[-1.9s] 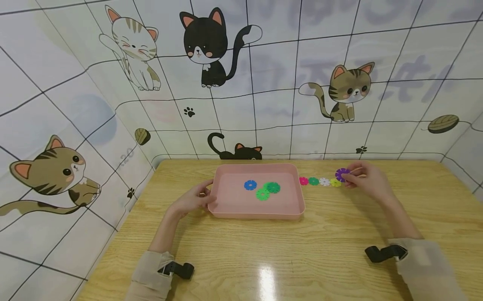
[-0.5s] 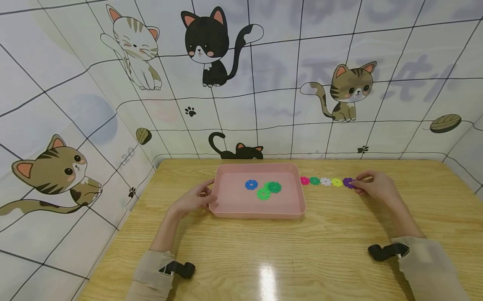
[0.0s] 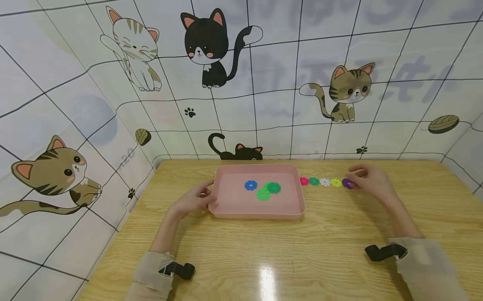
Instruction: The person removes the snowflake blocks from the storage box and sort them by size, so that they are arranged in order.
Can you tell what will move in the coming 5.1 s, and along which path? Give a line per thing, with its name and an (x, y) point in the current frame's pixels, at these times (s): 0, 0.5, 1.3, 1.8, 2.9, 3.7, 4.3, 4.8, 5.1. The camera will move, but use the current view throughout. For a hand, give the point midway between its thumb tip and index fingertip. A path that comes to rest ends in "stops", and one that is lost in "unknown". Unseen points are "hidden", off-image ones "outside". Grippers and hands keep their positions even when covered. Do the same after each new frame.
large dark green snowflake block: (274, 188) (274, 188) (274, 188) (273, 187) (272, 190) (299, 175) (327, 172) (349, 177) (359, 180)
right hand: (351, 173) (330, 172) (284, 179) (273, 184) (273, 188) (300, 173) (332, 170) (354, 176) (365, 177)

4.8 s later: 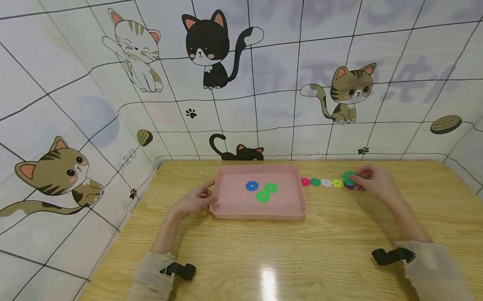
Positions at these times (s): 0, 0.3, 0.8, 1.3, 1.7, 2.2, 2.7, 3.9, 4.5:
large dark green snowflake block: (350, 178) (360, 180) (367, 183) stops
right hand: (355, 177) (366, 178) (375, 182) (374, 184) (376, 181) (366, 175) (340, 176) (278, 189) (265, 193)

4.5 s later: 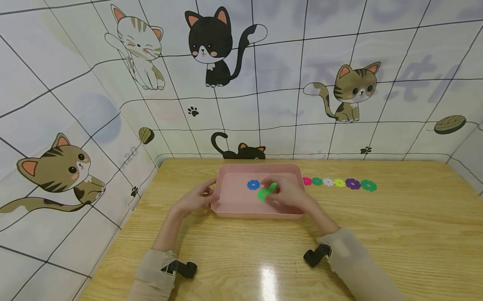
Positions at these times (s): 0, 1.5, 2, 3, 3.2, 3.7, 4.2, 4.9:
light green snowflake block: (264, 195) (278, 191) (298, 180) (360, 177) (371, 178) (386, 184) stops
right hand: (267, 193) (282, 190) (301, 179) (364, 174) (375, 175) (389, 179) stops

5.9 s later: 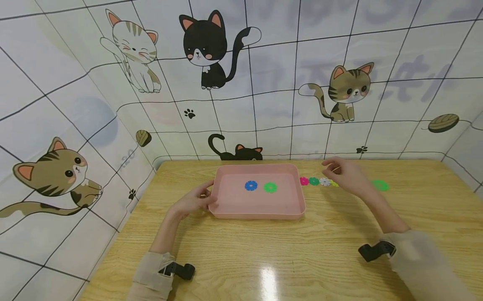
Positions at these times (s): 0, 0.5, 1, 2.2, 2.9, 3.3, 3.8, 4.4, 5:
light green snowflake block: (270, 187) (270, 187) (270, 187) (270, 190) (286, 179) (304, 173) (338, 168) (379, 174) (398, 181)
right hand: (325, 169) (292, 174) (272, 185) (271, 190) (288, 177) (305, 171) (340, 166) (381, 169) (403, 176)

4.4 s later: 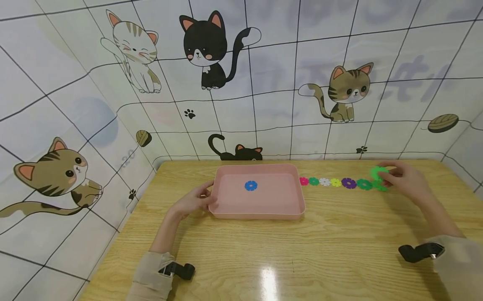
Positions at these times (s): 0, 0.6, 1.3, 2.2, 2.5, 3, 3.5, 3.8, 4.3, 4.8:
light green snowflake block: (379, 174) (398, 181) (396, 185) stops
right hand: (381, 169) (402, 176) (404, 182) (399, 175) (379, 171) (344, 167) (306, 167) (283, 174) (261, 181) (253, 185)

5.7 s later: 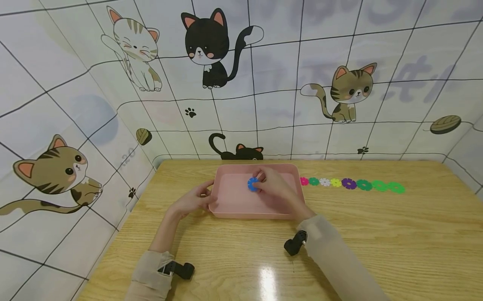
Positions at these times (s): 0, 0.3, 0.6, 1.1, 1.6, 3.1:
blue snowflake block: (254, 184) (258, 180) (268, 176) (292, 172) (327, 174) (416, 188)
right hand: (255, 182) (262, 177) (271, 173) (296, 169) (333, 171) (425, 185)

